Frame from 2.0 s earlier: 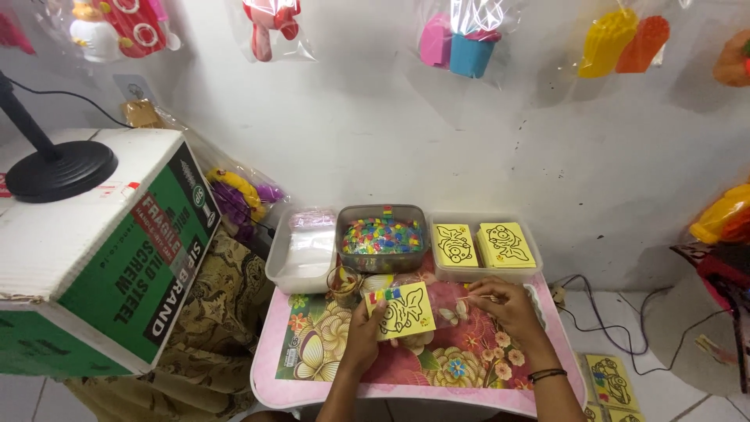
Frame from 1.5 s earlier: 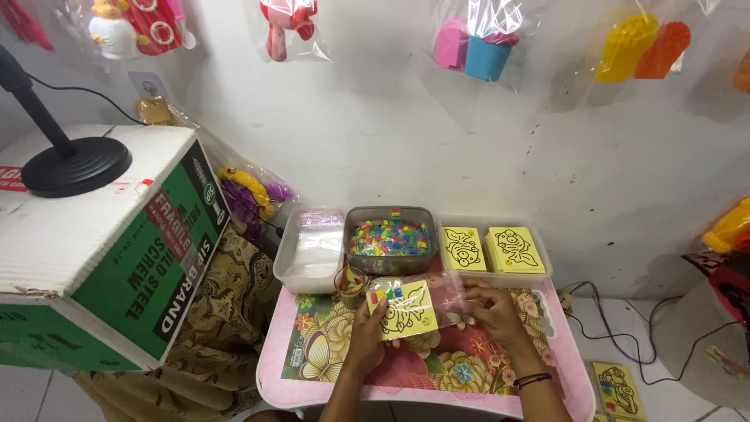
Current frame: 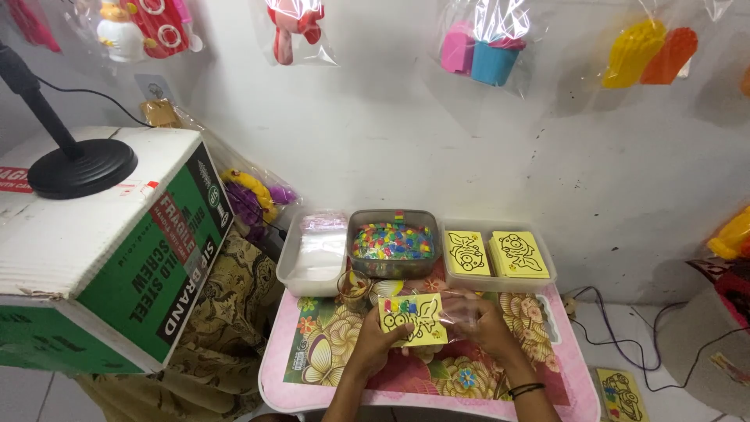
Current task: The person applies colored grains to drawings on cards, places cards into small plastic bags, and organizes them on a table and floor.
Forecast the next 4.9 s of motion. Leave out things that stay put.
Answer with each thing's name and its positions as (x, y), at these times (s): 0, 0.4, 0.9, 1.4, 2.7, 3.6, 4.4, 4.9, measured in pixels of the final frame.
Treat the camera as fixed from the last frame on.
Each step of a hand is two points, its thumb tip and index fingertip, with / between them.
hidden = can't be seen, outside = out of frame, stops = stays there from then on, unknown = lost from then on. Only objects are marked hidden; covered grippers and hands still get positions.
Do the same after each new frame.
yellow fish card in clear bag with colored grains: (412, 319) (414, 319) (412, 318) (412, 318) (413, 319) (438, 320) (435, 341) (433, 338)
left hand: (410, 328)/(403, 310) (409, 328)/(403, 309) (408, 326)/(403, 309) (406, 325)/(402, 308) (407, 325)/(402, 310) (402, 315)/(414, 318) (411, 324)/(411, 301) (408, 321)/(410, 303)
right hand: (441, 326)/(441, 316) (435, 326)/(436, 325) (440, 320)/(440, 321) (438, 321)/(427, 324) (468, 300)/(436, 304) (469, 309)/(487, 279) (454, 316)/(448, 303) (453, 314)/(448, 307)

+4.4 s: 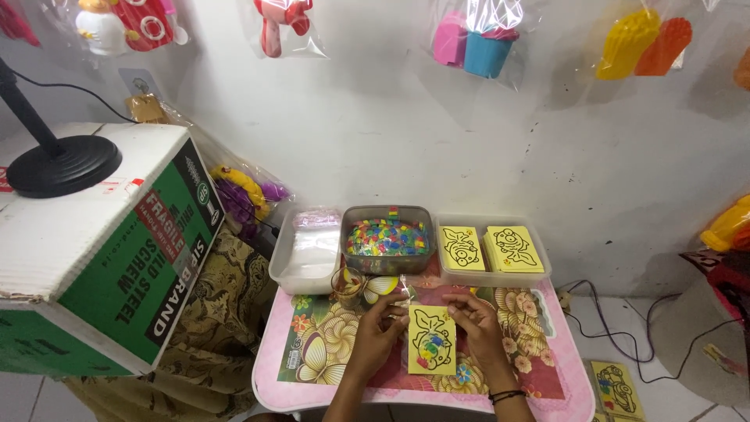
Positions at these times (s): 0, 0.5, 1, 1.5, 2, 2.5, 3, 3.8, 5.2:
left hand: (407, 322)/(407, 298) (404, 318)/(406, 300) (400, 310)/(401, 312) (400, 309)/(401, 305) (395, 312)/(394, 309) (420, 330)/(421, 316) (419, 328)/(416, 301) (422, 330)/(416, 302) (405, 323)/(399, 292)
right hand: (450, 313)/(444, 300) (449, 310)/(444, 304) (448, 312)/(444, 313) (447, 310)/(445, 311) (444, 309)/(446, 314) (442, 312)/(444, 296) (426, 321)/(427, 300) (441, 315)/(445, 297) (446, 315)/(450, 316)

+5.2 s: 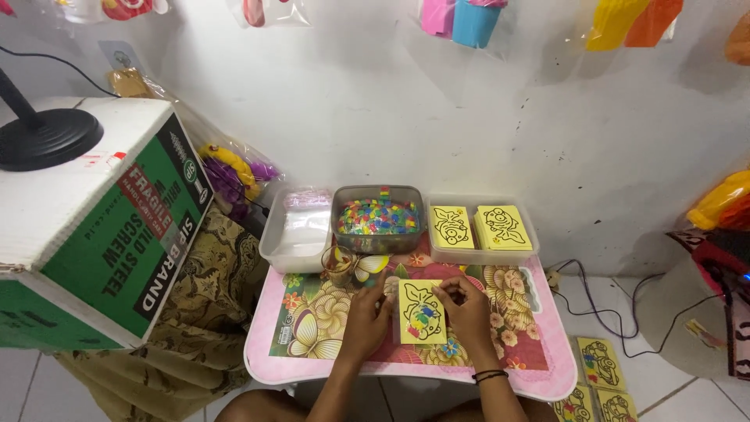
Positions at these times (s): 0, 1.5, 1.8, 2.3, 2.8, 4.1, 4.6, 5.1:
yellow fish card in clear bag with colored grains: (422, 311) (510, 312) (623, 350) outside outside (564, 331) (564, 332) (577, 343)
right hand: (435, 292)/(438, 293) (527, 296)/(527, 287) (651, 339)/(649, 326) outside outside (540, 336)/(557, 316) (535, 334)/(550, 316) (585, 358)/(605, 336)

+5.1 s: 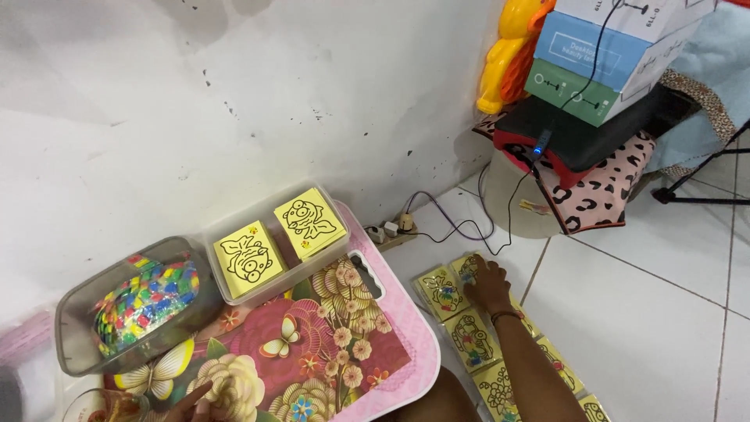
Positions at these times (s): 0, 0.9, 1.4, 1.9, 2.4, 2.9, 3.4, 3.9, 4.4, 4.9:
empty clear plastic bag: hidden hidden hidden hidden hidden (64, 346) (2, 315) (202, 350) (237, 341) (237, 343)
left hand: (207, 398)/(216, 376) (194, 403)/(200, 381) outside/(173, 401) (103, 413)/(127, 394) (64, 387)/(61, 367) (79, 382)/(82, 373) outside (179, 384)/(187, 382) (220, 389)/(218, 379) (215, 374)/(182, 345)
right hand: (468, 288)/(476, 256) (321, 261)/(319, 232) (211, 355)/(227, 352) (244, 338)/(269, 344) (253, 324)/(272, 335) (253, 325)/(275, 337) (251, 326)/(273, 338) (282, 291)/(265, 318) (258, 315)/(254, 308) (264, 314)/(257, 310)

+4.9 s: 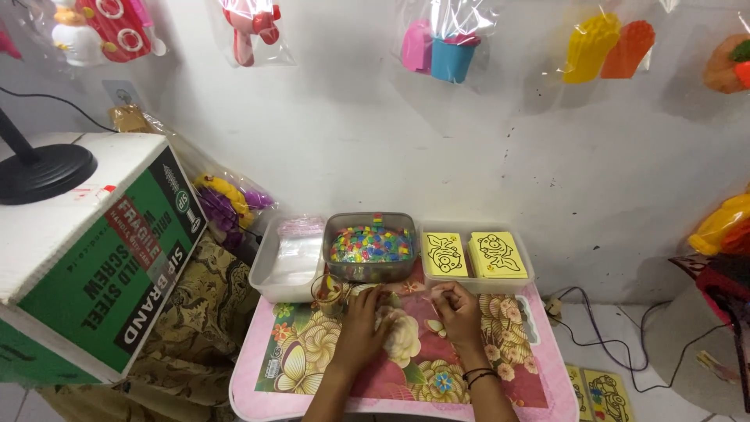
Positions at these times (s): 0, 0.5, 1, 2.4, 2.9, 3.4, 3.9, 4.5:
left hand: (394, 317)/(383, 285) (384, 312)/(382, 319) (382, 313)/(383, 309) (386, 323)/(389, 331) (377, 314)/(384, 323) (372, 307)/(381, 314) (379, 313)/(383, 318) (369, 306)/(377, 325)
right hand: (435, 298)/(433, 292) (440, 292)/(437, 292) (438, 293)/(437, 291) (443, 303)/(434, 297) (437, 311)/(427, 301) (441, 322)/(422, 318) (437, 326)/(415, 309) (443, 312)/(414, 301)

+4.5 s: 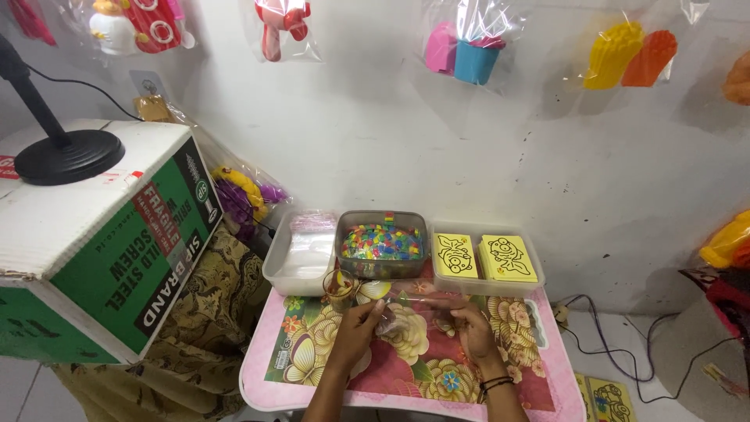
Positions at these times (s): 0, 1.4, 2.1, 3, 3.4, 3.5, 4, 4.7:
left hand: (381, 304)/(387, 324) (392, 314)/(390, 299) (384, 320)/(389, 293) (389, 316)/(392, 299) (389, 317)/(392, 292) (389, 316)/(392, 293) (386, 318)/(391, 295) (381, 316)/(388, 295)
right hand: (453, 314)/(425, 301) (460, 310)/(456, 282) (456, 305)/(433, 308) (456, 299)/(434, 293) (460, 295)/(431, 298) (462, 294)/(432, 299) (447, 302)/(438, 310) (450, 302)/(438, 304)

